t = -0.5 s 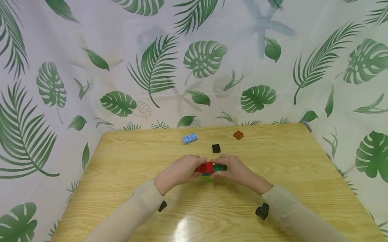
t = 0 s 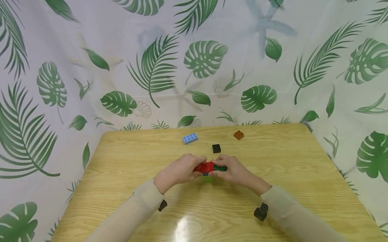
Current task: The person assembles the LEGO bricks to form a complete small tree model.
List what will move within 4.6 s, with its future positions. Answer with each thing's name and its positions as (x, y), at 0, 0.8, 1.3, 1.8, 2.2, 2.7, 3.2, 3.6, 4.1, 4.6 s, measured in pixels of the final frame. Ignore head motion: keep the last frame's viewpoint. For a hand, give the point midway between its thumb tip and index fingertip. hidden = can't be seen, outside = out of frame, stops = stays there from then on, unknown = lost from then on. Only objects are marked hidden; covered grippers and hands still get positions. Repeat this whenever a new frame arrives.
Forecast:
black square LEGO brick: (216, 149) (216, 149) (216, 149) (216, 149) (217, 148) (217, 148) (216, 144) (219, 146) (220, 158) (219, 165)
right hand: (214, 164) (215, 165) (214, 167) (223, 144) (220, 145) (219, 145) (219, 143) (221, 145) (222, 156) (221, 163)

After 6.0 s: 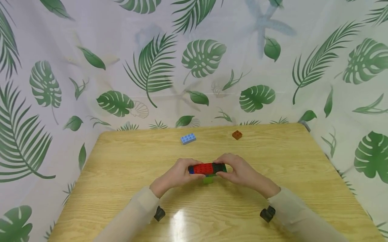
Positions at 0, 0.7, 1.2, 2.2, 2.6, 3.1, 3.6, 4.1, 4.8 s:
light blue LEGO brick: (189, 138) (189, 138) (189, 138) (189, 138) (188, 139) (189, 139) (188, 138) (188, 140) (193, 145)
left hand: (210, 168) (210, 167) (210, 167) (193, 140) (190, 137) (189, 138) (191, 139) (191, 140) (193, 145)

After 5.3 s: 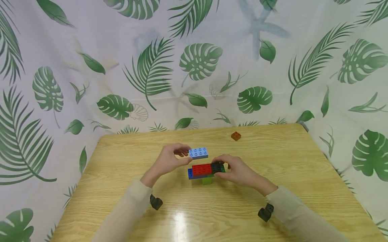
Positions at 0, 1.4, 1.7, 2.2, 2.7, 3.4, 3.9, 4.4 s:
light blue LEGO brick: (198, 153) (205, 165) stops
left hand: (198, 152) (204, 163) (205, 162) (207, 162) stops

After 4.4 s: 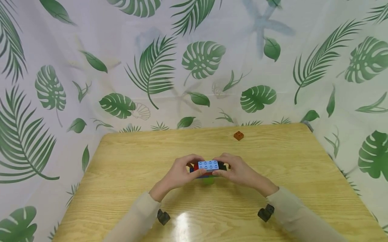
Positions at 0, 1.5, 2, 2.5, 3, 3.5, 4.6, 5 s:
brown square LEGO brick: (238, 136) (238, 135) (238, 135) (237, 135) (228, 138) (220, 144) (209, 160) (208, 162)
right hand: (217, 164) (242, 135) (242, 134) (241, 134) (232, 137) (225, 142) (214, 157) (213, 159)

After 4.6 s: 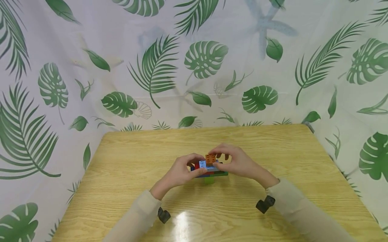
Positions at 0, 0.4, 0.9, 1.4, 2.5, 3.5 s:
multicolored LEGO tree assembly: (209, 174) (209, 174) (209, 174) (209, 174) (209, 174) (204, 158)
black square LEGO brick: (221, 165) (221, 164) (221, 164) (221, 164) (221, 167) (212, 151)
light blue LEGO brick: (207, 167) (207, 167) (206, 166) (205, 166) (209, 168) (203, 147)
brown square LEGO brick: (210, 159) (210, 162) (209, 162) (209, 162) (209, 162) (202, 141)
left hand: (211, 161) (211, 161) (211, 161) (211, 161) (207, 167) (201, 151)
right hand: (215, 156) (215, 158) (215, 159) (214, 159) (220, 164) (219, 151)

